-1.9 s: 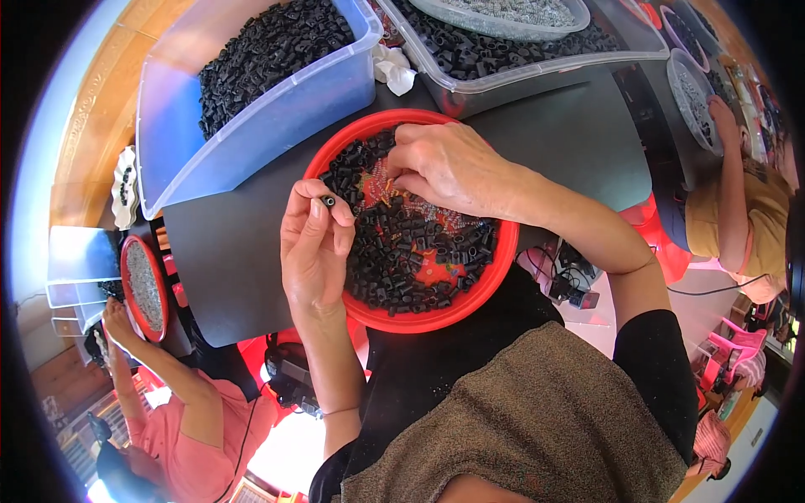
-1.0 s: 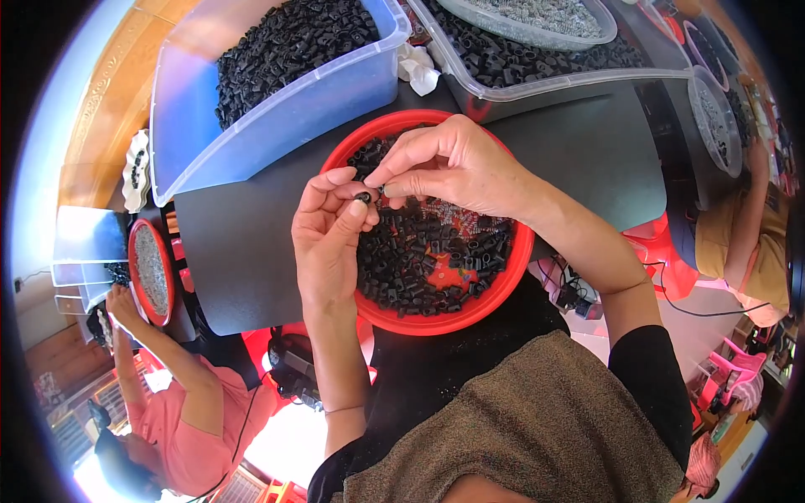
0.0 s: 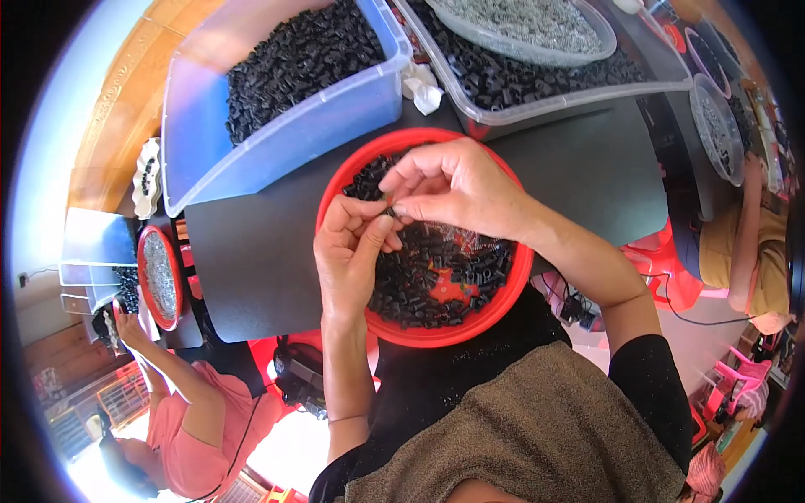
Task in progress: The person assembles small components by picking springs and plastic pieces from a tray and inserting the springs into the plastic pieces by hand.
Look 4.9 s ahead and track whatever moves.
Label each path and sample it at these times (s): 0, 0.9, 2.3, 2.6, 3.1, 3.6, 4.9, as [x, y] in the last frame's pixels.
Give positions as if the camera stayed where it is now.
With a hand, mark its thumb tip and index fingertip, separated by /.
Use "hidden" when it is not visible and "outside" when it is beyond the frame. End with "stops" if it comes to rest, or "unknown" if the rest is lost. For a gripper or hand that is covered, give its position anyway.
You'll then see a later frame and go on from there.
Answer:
small black plastic piece: hidden hidden hidden [416, 221] [408, 223] [400, 209] [386, 207]
left hand: [386, 217]/[382, 209] [399, 227]/[396, 225] [415, 236]/[412, 226] [410, 235]/[405, 226] [408, 229]/[400, 223] [385, 209]/[386, 199] [386, 215]/[383, 190]
right hand: [402, 208]/[390, 192] [414, 222]/[412, 207] [412, 186]/[413, 177] [436, 203]/[433, 196] [439, 204]/[440, 194] [418, 208]/[428, 192] [403, 183]/[409, 176]

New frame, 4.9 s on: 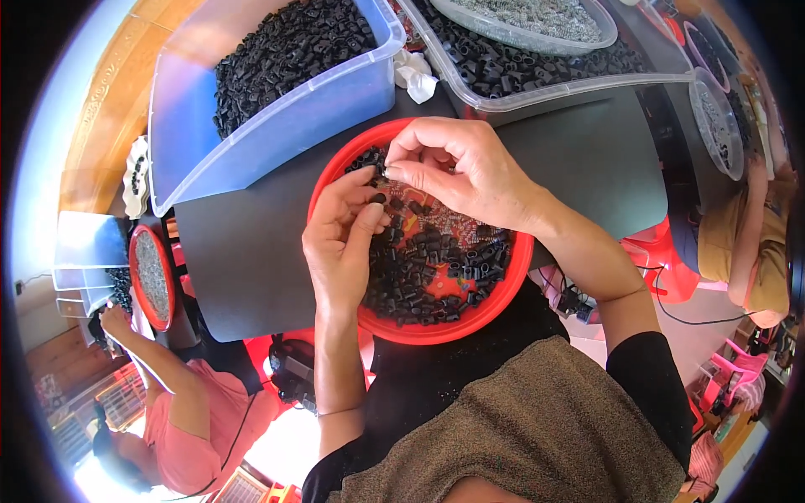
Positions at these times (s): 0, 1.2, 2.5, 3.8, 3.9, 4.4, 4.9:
small black plastic piece: [377, 199] [368, 199] [335, 195] [330, 200] [331, 201] [329, 157] hidden
small metal spring: [384, 172] [378, 189] hidden hidden hidden hidden hidden
left hand: [377, 207]/[374, 182] [371, 207]/[352, 173] [332, 206]/[327, 194] [325, 207]/[320, 197] [324, 211]/[320, 199] [315, 158]/[321, 148] [344, 170]/[346, 161]
right hand: [394, 174]/[401, 166] [391, 195]/[393, 182] [389, 186]/[390, 171] [382, 213]/[383, 201] [367, 211]/[374, 199] [343, 172]/[326, 158] [378, 182]/[337, 151]

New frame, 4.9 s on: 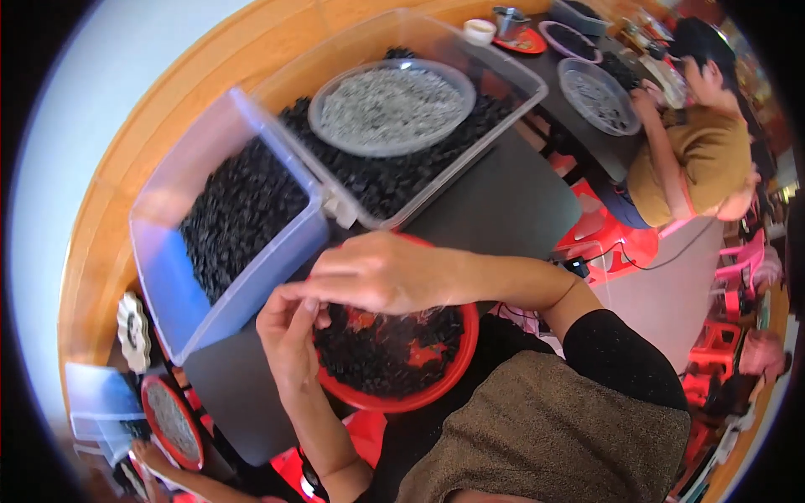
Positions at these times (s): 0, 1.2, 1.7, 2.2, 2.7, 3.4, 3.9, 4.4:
small black plastic piece: hidden [322, 309] [331, 317] [339, 318] [342, 329] [175, 248] hidden hidden
left hand: [313, 296]/[312, 289] [321, 317]/[313, 306] [330, 322]/[325, 317] [336, 324]/[334, 323] [339, 332]/[334, 331] [164, 265]/[141, 259] [287, 295]/[283, 292] [308, 291]/[306, 289]
right hand: [339, 297]/[304, 285] [331, 304]/[328, 304] [342, 314]/[341, 313] [349, 322]/[353, 318] [347, 332]/[353, 330] [331, 286]/[339, 288] [359, 284]/[350, 283] [370, 302]/[367, 292]

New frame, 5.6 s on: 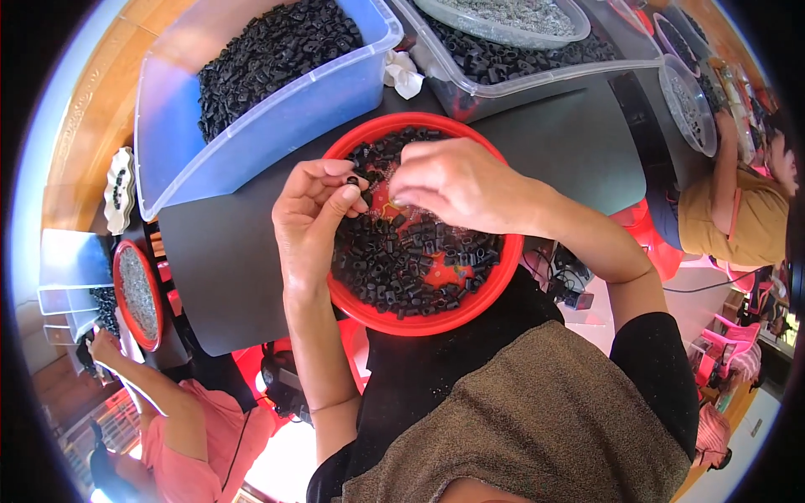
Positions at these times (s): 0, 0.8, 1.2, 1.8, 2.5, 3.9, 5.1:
left hand: [351, 186]/[347, 164] [361, 194]/[335, 158] [340, 186]/[336, 169] [341, 189]/[343, 173] [347, 190]/[340, 174] [349, 193]/[340, 176] [351, 193]/[349, 188]
right hand: [406, 199]/[406, 194] [369, 186]/[370, 183] [429, 197]/[439, 189] [412, 209]/[420, 195] [370, 173]/[355, 166] [365, 187]/[363, 182] [370, 189]/[373, 191]

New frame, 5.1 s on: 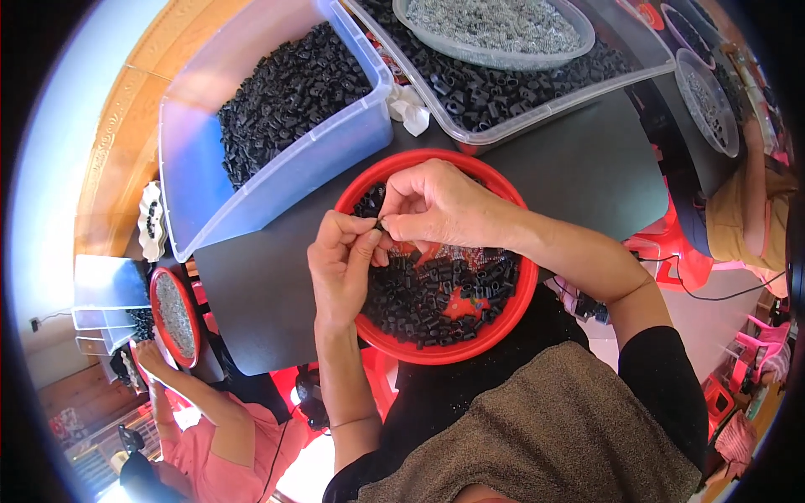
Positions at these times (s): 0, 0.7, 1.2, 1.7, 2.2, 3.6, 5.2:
small black plastic piece: [380, 225] [379, 239] [219, 161] hidden hidden hidden hidden
small black plastic piece: hidden hidden hidden hidden [365, 204] [379, 210] [337, 202]
left hand: [372, 229]/[369, 226] [380, 235]/[373, 231] [218, 183]/[189, 171] [361, 196]/[357, 189] [367, 207]/[363, 184] [373, 214]/[371, 194] [329, 209]/[337, 193]
right hand: [388, 227]/[392, 228] [387, 241]/[397, 243] [398, 216]/[399, 212] [423, 234]/[418, 220] [408, 209]/[409, 195] [405, 216]/[408, 203] [418, 191]/[415, 185]

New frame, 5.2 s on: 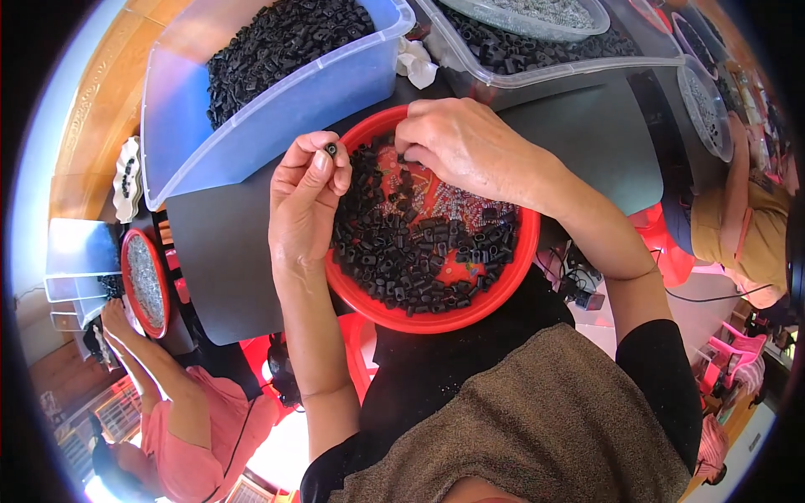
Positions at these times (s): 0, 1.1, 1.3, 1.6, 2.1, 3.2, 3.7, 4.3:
small black plastic piece: [331, 148] [368, 162] [369, 160] [368, 158] [373, 158] [372, 156] [373, 156] [396, 183]
left hand: [322, 155]/[333, 139] [364, 168]/[364, 155] [364, 166]/[365, 154] [364, 165]/[360, 153] [365, 166]/[362, 156] [371, 162]/[374, 160] [369, 160]/[373, 168] [391, 187]/[386, 187]
right hand: [417, 148]/[414, 143] [383, 169]/[393, 156] [383, 163]/[389, 151] [381, 164]/[388, 157] [388, 168]/[383, 165] [388, 157]/[387, 165] [387, 156]/[386, 162] [409, 188]/[415, 187]

